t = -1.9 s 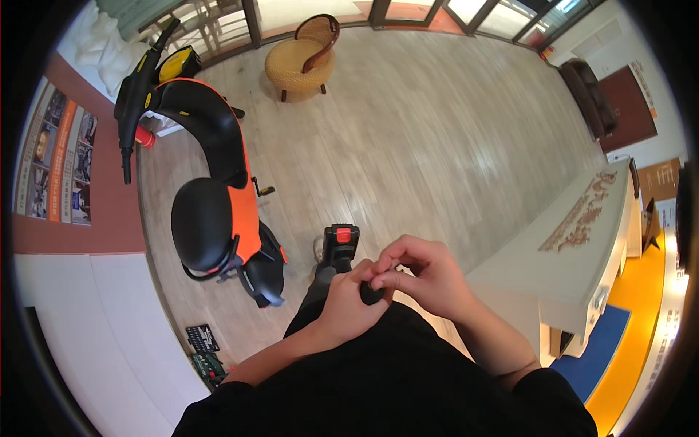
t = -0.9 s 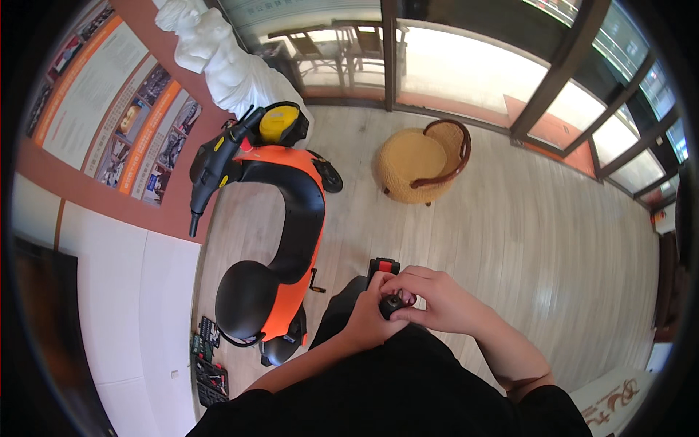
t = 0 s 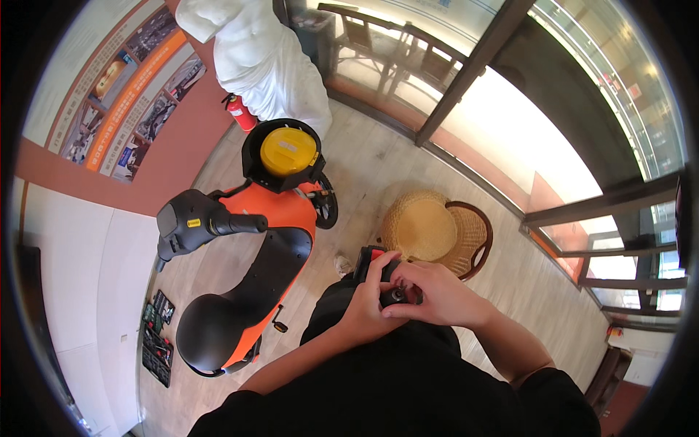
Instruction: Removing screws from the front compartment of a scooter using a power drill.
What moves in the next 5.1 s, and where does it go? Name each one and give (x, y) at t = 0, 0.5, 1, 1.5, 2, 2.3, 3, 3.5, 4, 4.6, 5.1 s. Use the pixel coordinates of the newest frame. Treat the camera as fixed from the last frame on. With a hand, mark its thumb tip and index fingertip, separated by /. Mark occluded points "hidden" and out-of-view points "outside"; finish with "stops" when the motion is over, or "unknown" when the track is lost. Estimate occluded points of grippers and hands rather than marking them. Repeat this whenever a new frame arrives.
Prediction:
black and red cordless drill: (382, 280) (346, 169) (358, 141) (352, 169) (352, 187) (355, 194) (351, 200) stops
left hand: (413, 310)/(394, 250) (390, 190)/(356, 144) (385, 143)/(356, 129) (365, 171)/(342, 157) (365, 181)/(340, 169) (359, 184)/(331, 171) (354, 192)/(325, 186) (354, 194)/(323, 188) (351, 195)/(322, 191) (349, 194)/(323, 191) (344, 188)/(323, 185)
right hand: (393, 320)/(392, 290) (379, 167)/(354, 162) (375, 135)/(366, 133) (358, 172)/(352, 163) (360, 181)/(353, 177) (355, 182)/(345, 183) (348, 192)/(339, 193) (351, 194)/(340, 196) (345, 199)/(340, 194) (344, 200)/(337, 195) (336, 187)/(336, 192)

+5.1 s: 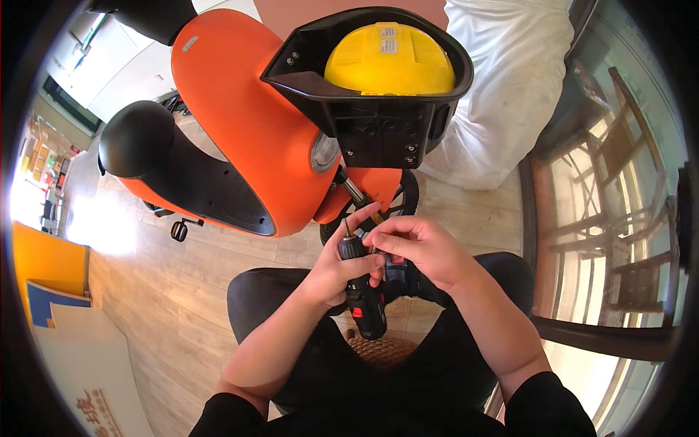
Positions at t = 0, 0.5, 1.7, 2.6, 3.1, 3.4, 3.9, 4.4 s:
black and red cordless drill: (366, 291) (363, 292) (421, 321) (425, 310) (405, 297) (411, 302) (408, 303) (416, 307)
thin metal hex key: (372, 249) hidden hidden (345, 247) hidden hidden hidden (367, 223)
left hand: (382, 257)/(375, 210) (325, 228)/(349, 243) (347, 268)/(356, 247) (353, 269)/(357, 239) (339, 229)/(336, 234) (344, 231)/(343, 233) (336, 232)/(342, 236) (362, 253)/(374, 209)
right hand: (377, 237)/(367, 242) (395, 288)/(384, 256) (439, 371)/(420, 368) (437, 359)/(418, 351) (399, 324)/(389, 319) (399, 333)/(393, 325) (401, 334)/(392, 326) (407, 339)/(395, 329)

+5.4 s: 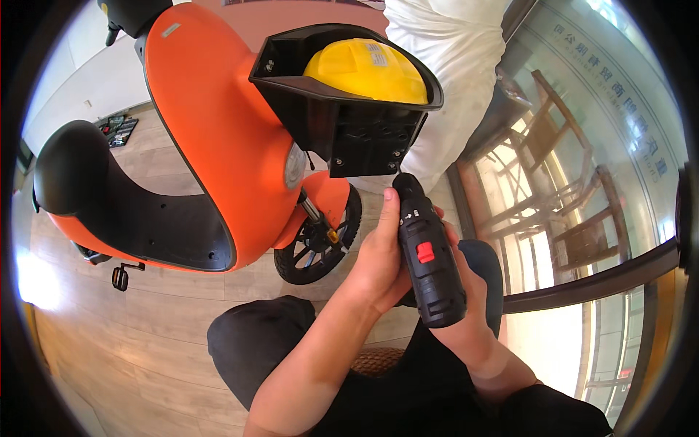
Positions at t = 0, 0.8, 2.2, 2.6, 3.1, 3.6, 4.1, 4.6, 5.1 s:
black and red cordless drill: (428, 256) (427, 249) (393, 252) (383, 265) (386, 267) (388, 267) (392, 265) (407, 261) (425, 256)
left hand: (380, 187)/(439, 211) (383, 175)/(442, 204) (372, 209)/(385, 232) (334, 247)/(348, 256) (338, 257)/(367, 273) (351, 261)/(375, 272) (353, 262)/(373, 273) (352, 266)/(369, 278) (353, 262)/(377, 273)
right hand: (423, 275)/(432, 240) (418, 273)/(428, 240) (342, 291)/(350, 278) (346, 295)/(353, 266) (350, 293)/(361, 276) (354, 294)/(366, 270) (364, 287)/(372, 256) (373, 286)/(382, 256) (385, 280)/(393, 246)

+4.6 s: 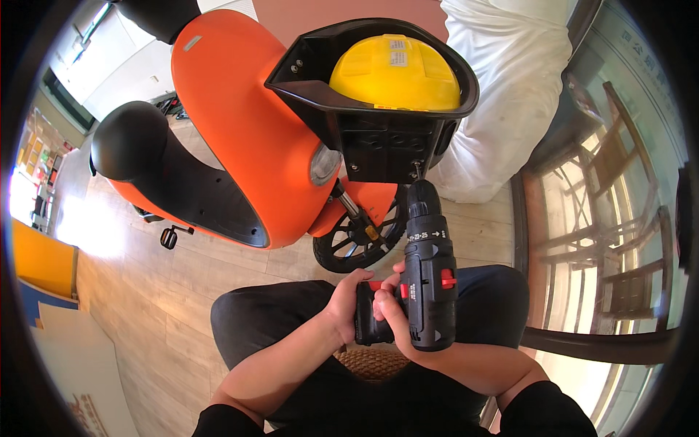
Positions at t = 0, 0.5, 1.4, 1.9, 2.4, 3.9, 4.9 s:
black and red cordless drill: (424, 280) (442, 280) (364, 270) (373, 271) (380, 270) (409, 280) (408, 280)
left hand: (372, 272)/(385, 287) (372, 269)/(394, 284) (359, 253)/(378, 260) (375, 289)/(397, 267) (384, 274)/(392, 267) (383, 284)/(396, 295) (383, 288)/(402, 299)
right hand: (376, 299)/(389, 272) (385, 297)/(403, 264) (352, 308)/(382, 256) (357, 306)/(387, 260) (368, 309)/(390, 260) (368, 325)/(390, 279) (363, 326)/(392, 272)

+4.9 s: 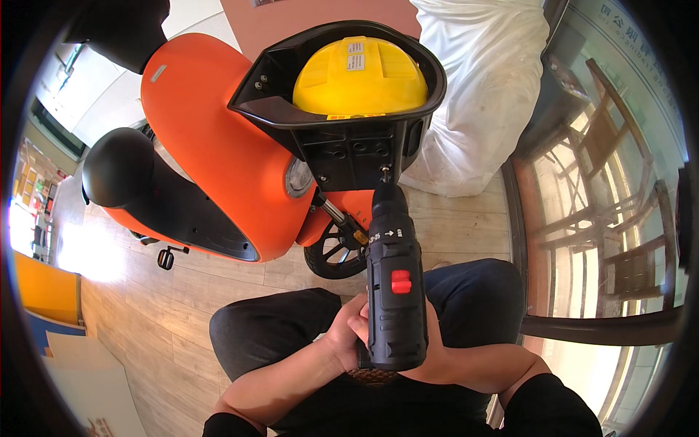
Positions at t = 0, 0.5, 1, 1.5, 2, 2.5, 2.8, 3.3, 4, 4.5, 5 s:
black and red cordless drill: (395, 284) (395, 285) (395, 287) (393, 289) (381, 284) (364, 285) (364, 293) (369, 292) (377, 286) (385, 285) (432, 282)
left hand: (374, 293)/(394, 303) (374, 294)/(392, 304) (376, 296)/(393, 306) (376, 299)/(391, 308) (339, 220)/(356, 226) (376, 163)/(387, 183) (369, 168)/(382, 184) (361, 170)/(370, 180) (366, 169)/(375, 181) (367, 168)/(376, 180) (378, 170)/(381, 178)
right hand: (350, 335)/(376, 279) (351, 339)/(375, 282) (350, 339)/(375, 286) (350, 342)/(374, 290) (351, 324)/(376, 285) (356, 327)/(378, 272) (361, 335)/(378, 279) (367, 335)/(383, 279) (370, 329)/(388, 271) (371, 331)/(391, 273) (404, 317)/(422, 283)

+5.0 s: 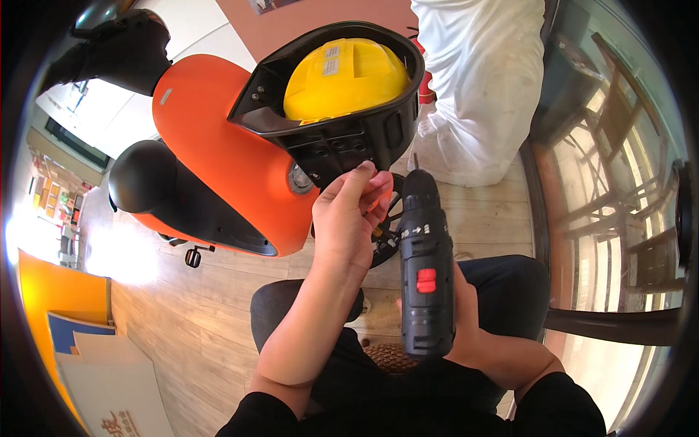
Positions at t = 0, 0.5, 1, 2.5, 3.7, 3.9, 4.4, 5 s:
black and red cordless drill: (426, 271) (432, 261) (431, 259) (392, 278) stops
thin metal hex key: hidden (367, 195) (358, 185) hidden hidden hidden (365, 217) hidden
left hand: (366, 164)/(372, 171) (360, 167)/(365, 175) (368, 177)/(362, 169) (351, 199)/(366, 208) (356, 195)/(360, 218) (354, 199)/(360, 218) (337, 202)/(351, 212) (380, 270)/(398, 277)
right hand: (398, 306)/(415, 272) (403, 295)/(419, 264) (402, 295)/(418, 264) (374, 325)/(395, 269) (371, 306)/(388, 275) (371, 308)/(387, 277) (367, 307)/(380, 275) (353, 307)/(366, 298)

